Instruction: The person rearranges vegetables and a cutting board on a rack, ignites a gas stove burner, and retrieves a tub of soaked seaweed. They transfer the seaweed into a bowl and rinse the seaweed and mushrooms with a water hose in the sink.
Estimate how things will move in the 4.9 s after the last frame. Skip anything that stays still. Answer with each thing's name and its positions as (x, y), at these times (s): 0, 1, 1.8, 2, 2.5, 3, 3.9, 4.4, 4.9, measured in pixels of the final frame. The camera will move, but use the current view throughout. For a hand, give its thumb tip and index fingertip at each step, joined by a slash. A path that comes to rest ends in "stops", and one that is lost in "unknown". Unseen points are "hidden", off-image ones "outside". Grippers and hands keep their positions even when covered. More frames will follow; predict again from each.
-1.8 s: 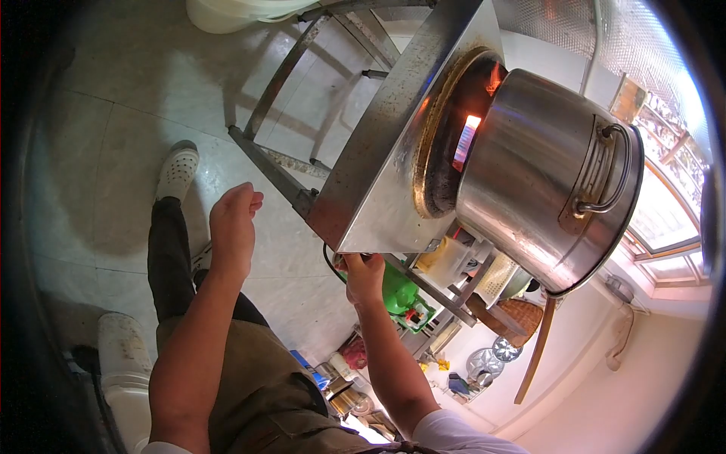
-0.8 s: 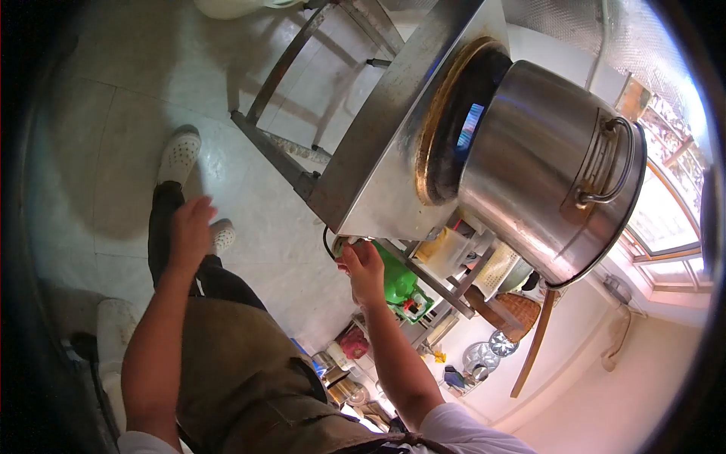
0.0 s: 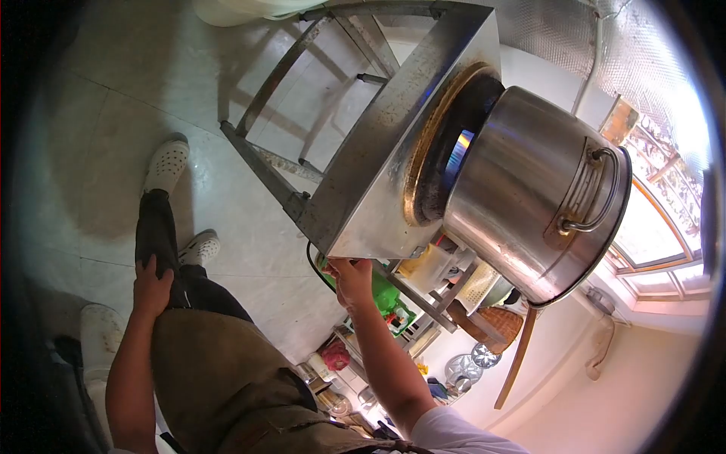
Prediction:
gas stove knob: (330, 264) (332, 264) (338, 263) (347, 258) stops
left hand: (168, 272)/(150, 256) (167, 272)/(150, 254) (164, 268)/(149, 255) (152, 276)/(143, 268) (285, 381)/(265, 365) (370, 333)/(351, 328) (442, 284)/(432, 281) (443, 169)/(437, 166) (451, 159)/(448, 152)
right hand: (333, 253)/(333, 248) (332, 252)/(334, 248) (327, 254)/(333, 250) (307, 323)/(323, 305) (324, 385)/(310, 384) (354, 365)/(343, 371) (431, 315)/(424, 311) (401, 316)/(394, 318) (397, 300)/(390, 303)

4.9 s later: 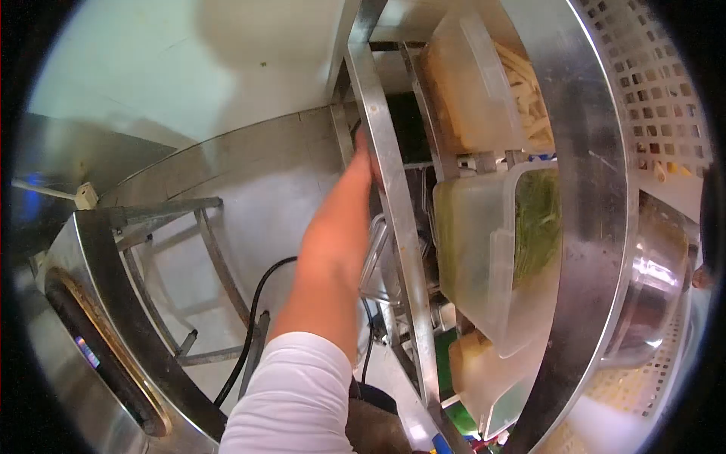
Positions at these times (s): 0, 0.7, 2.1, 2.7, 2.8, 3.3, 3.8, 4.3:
translucent rectangular plastic tub: (399, 123) (358, 167) (343, 235) (321, 341) (326, 359) outside outside outside
green soaked seaweed: (405, 128) (352, 173) (345, 234) (316, 342) (323, 361) outside outside outside
left hand: (393, 133)/(385, 125) (325, 210)/(317, 196) (299, 218)/(297, 219) (266, 343)/(259, 351) (271, 363)/(267, 366) outside outside outside
right hand: outside/(413, 453) (360, 324)/(352, 326) (389, 281)/(395, 277) (375, 361)/(376, 352) (383, 375)/(386, 369) outside outside outside

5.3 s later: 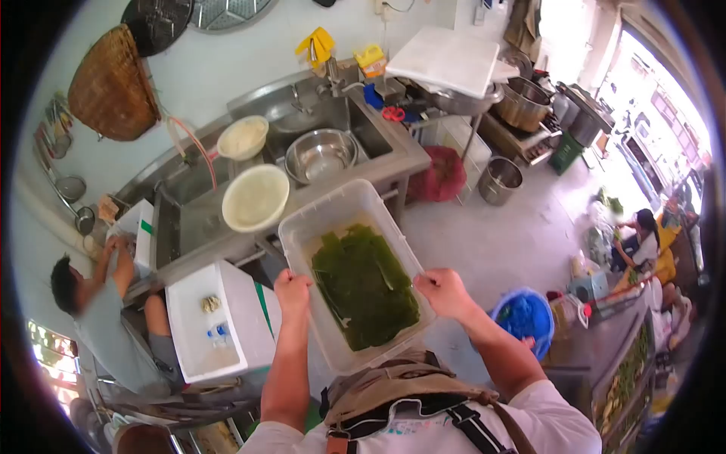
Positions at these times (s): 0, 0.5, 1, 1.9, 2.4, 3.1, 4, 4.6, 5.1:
translucent rectangular plastic tub: (356, 276) (349, 164) (332, 137) (334, 150) (329, 170) (330, 168) (342, 151) (334, 158) (336, 154)
green soaked seaweed: (363, 286) (354, 172) (333, 144) (341, 154) (340, 167) (341, 166) (347, 153) stops
large stainless steel bowl: (321, 155) (321, 155) (321, 155) (321, 155) (323, 153) (338, 124) (338, 75) (343, 64) (357, 41)
left hand: (307, 280)/(300, 282) (310, 177)/(308, 177) (295, 164)/(281, 167) (340, 183)/(335, 182) (343, 189)/(348, 188) (337, 197)/(335, 199) (340, 185)/(344, 193) (334, 198)/(329, 198) (336, 194)/(328, 192)
right hand: (419, 280)/(428, 288) (397, 163)/(404, 171) (376, 143)/(375, 147) (382, 131)/(382, 142) (352, 154)/(359, 160) (351, 112)/(347, 105) (367, 63)/(360, 54) (376, 54)/(370, 44) (398, 31)/(394, 22)

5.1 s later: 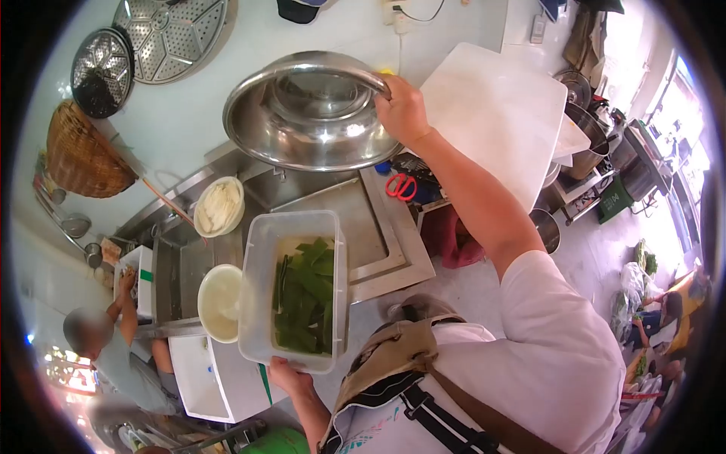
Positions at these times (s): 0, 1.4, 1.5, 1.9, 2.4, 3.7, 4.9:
large stainless steel bowl: (314, 111) (516, 55) (520, 59) (530, 67) (502, 47) (518, 54) (498, 61)
white plastic cutting board: (493, 123) (493, 123) (493, 123) (478, 122) (463, 117) (466, 117) (456, 118)
right hand: (382, 94)/(374, 75) (552, 81)/(558, 88) (554, 83)/(561, 91) (560, 94)/(560, 97) (525, 71)/(526, 73) (535, 78)/(531, 85) (542, 83)/(543, 94)

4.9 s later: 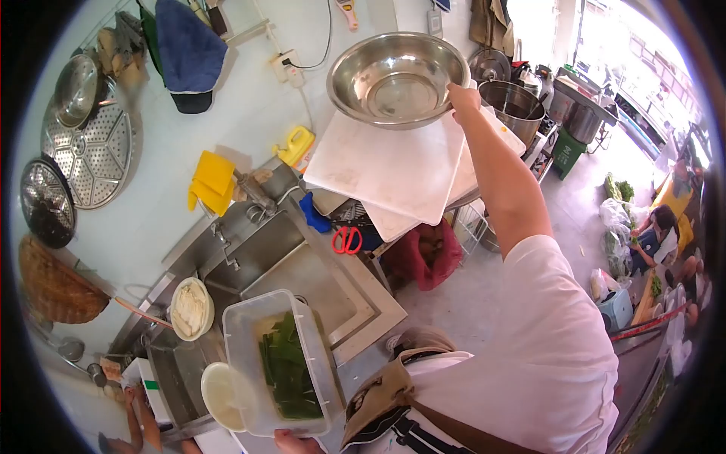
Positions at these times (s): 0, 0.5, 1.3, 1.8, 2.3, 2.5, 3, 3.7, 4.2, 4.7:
translucent rectangular plastic tub: (279, 363) (279, 365) (275, 373) (267, 379) (257, 393) (252, 390) (245, 373) (227, 347) (215, 323) (212, 300)
green soaked seaweed: (288, 367) (289, 370) (278, 377) (267, 379) (260, 398) (256, 394) (250, 363) (234, 331) (224, 311) (232, 287)
cream plastic colander bowl: (228, 396) (228, 396) (228, 396) (218, 386) (168, 265) (230, 272) (236, 300) (244, 283) (255, 286) (275, 301)
left hand: (299, 436)/(289, 427) (285, 429)/(285, 431) (292, 432)/(285, 427) (275, 438)/(270, 434) (252, 441)/(249, 432) (238, 436)/(236, 430) (230, 426)/(219, 422) (193, 381)/(186, 379) (184, 336)/(173, 334) (202, 301)/(188, 289)
right hand: (449, 85)/(454, 95) (456, 89)/(462, 89) (209, 345)/(214, 336) (205, 359)/(210, 360) (216, 254)/(218, 239) (275, 272)/(275, 257) (268, 304)/(264, 280) (270, 287)/(268, 269) (277, 293)/(277, 279) (292, 301)/(293, 298)

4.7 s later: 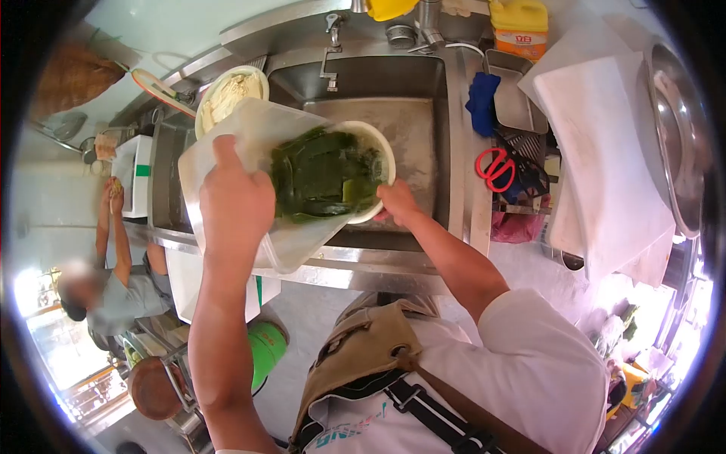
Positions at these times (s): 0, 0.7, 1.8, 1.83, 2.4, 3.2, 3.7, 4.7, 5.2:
translucent rectangular plastic tub: (272, 182) (234, 209) (77, 341) (79, 328) (155, 314) (199, 350) (234, 404) outside (231, 445)
green soaked seaweed: (324, 174) (346, 160) (328, 167) (330, 170) (345, 171) (381, 162) (372, 151) hidden hidden
cream plastic colander bowl: (354, 170) (362, 178) (324, 190) (325, 193) (335, 192) (373, 173) (366, 160) hidden hidden
left hand: (251, 176)/(231, 139) (190, 256)/(187, 230) unknown
right hand: (379, 190)/(379, 180) (393, 198)/(388, 194) (368, 197)/(362, 191) (369, 204)/(364, 196) (383, 207)/(381, 197) (397, 192)/(395, 192) (388, 192)/(387, 187) (307, 366)/(310, 363) (225, 412)/(226, 408)

